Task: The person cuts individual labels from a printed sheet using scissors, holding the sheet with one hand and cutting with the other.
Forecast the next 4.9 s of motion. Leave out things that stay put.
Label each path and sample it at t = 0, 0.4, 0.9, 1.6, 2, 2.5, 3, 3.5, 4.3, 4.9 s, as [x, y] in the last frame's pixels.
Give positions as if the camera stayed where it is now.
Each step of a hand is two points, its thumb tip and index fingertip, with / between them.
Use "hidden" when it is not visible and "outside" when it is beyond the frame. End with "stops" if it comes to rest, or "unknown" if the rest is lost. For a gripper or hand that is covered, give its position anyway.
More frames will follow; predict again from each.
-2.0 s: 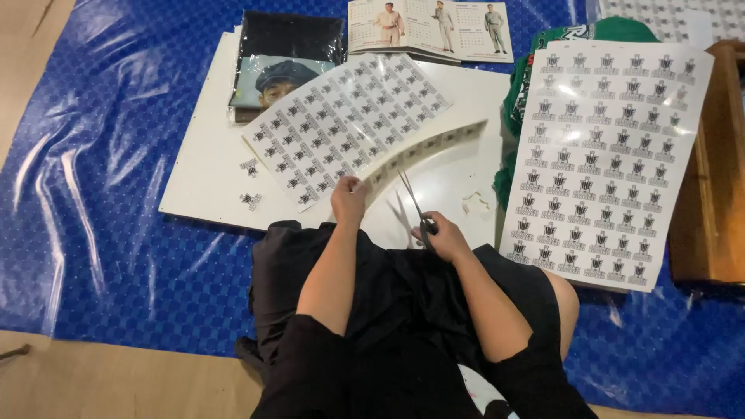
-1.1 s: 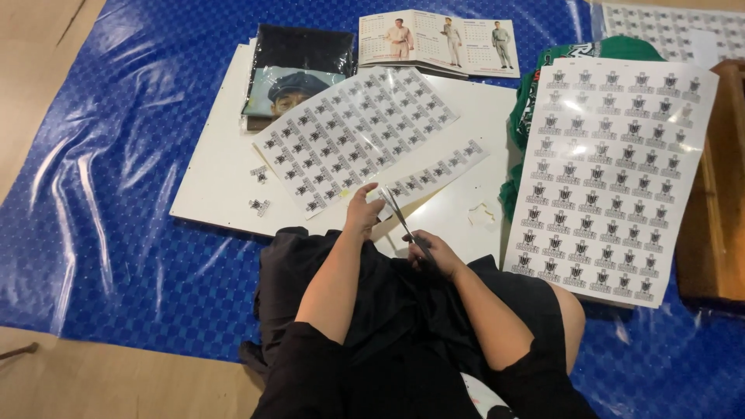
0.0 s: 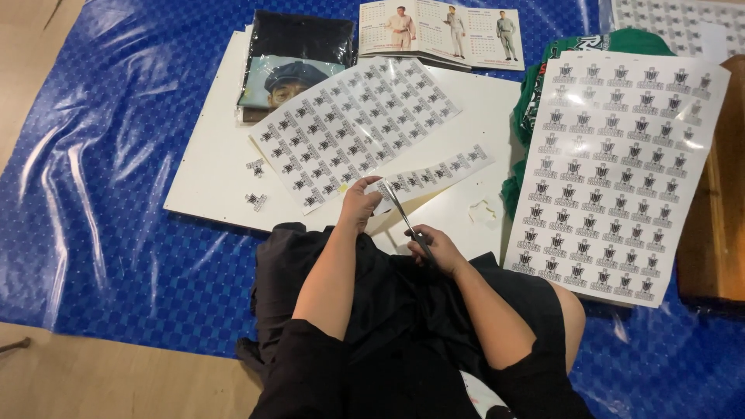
black-handled scissors: [409, 226] [410, 227] [411, 226] [412, 224] [440, 214] [439, 214] [420, 227] [413, 231] stops
narrow strip of printed labels: [431, 176] [430, 169] [435, 173] [441, 176] [452, 172] stops
small single printed label: hidden hidden hidden hidden [400, 211] [397, 204] [391, 194] [395, 195] [392, 198] [389, 199]
left hand: [376, 199]/[379, 180] [376, 198]/[378, 180] [384, 203]/[385, 186] [391, 210]/[393, 195] [398, 209]/[401, 199] [387, 204]/[385, 201] [381, 199]/[380, 198] [386, 199]/[384, 199] [391, 205]/[385, 200] [392, 207]/[385, 201]
right hand: [409, 244]/[407, 236] [407, 247]/[408, 237] [407, 244]/[409, 236] [408, 241]/[411, 236] [424, 225]/[434, 212] [424, 227]/[433, 214] [409, 248]/[413, 233] [407, 254]/[403, 236] stops

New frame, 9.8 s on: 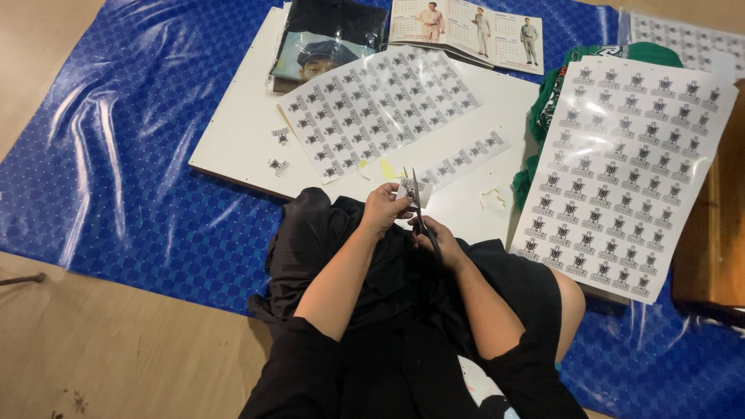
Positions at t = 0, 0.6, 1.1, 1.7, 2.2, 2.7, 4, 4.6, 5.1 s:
left hand: [410, 199]/[404, 190] [409, 194]/[407, 200] [412, 195]/[408, 202] [413, 196]/[409, 203] [416, 198]/[406, 208] stops

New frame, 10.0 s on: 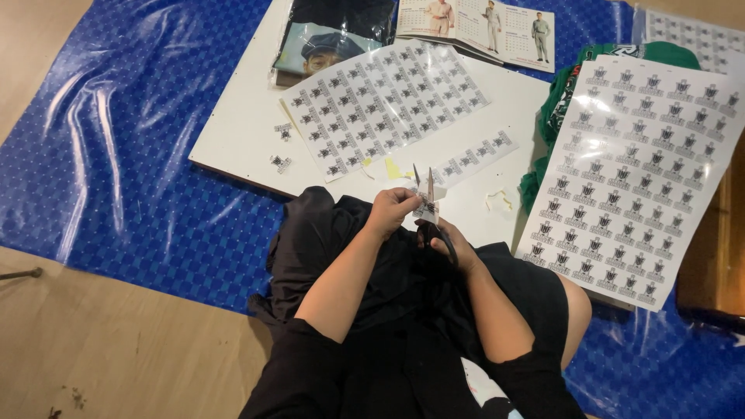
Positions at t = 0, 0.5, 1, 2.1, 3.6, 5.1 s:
black-handled scissors: [430, 216] [430, 214] [431, 213] [432, 214] [435, 219] [446, 217]
left hand: [419, 202]/[418, 205] [421, 202]/[419, 206] [422, 203]/[419, 207] [424, 205]/[421, 208] [420, 210]/[419, 210] [427, 218]/[424, 220]
right hand: [429, 245]/[416, 228] [425, 247]/[420, 233] [422, 243]/[422, 232] [423, 242]/[424, 229] [430, 244]/[430, 234] [446, 245]/[441, 235]

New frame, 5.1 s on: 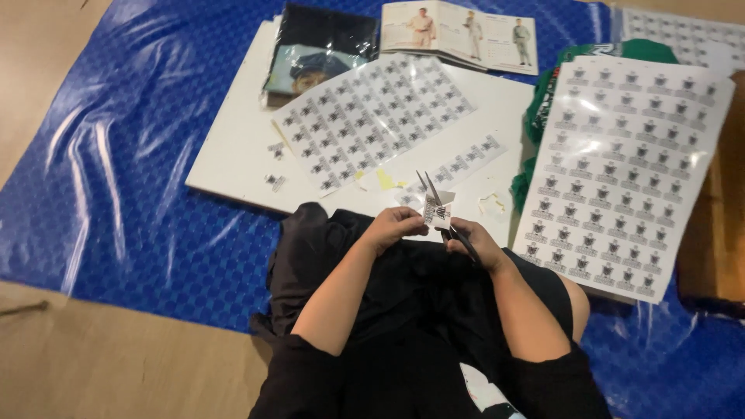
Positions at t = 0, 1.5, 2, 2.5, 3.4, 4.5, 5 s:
left hand: [427, 220]/[424, 222] [431, 197]/[430, 201] [427, 199]/[426, 203] [431, 207]/[427, 210] [429, 212]/[424, 214] stops
right hand: [445, 248]/[441, 237] [454, 235]/[446, 226] [455, 239]/[447, 230] [454, 239]/[448, 229] [452, 246]/[446, 235] stops

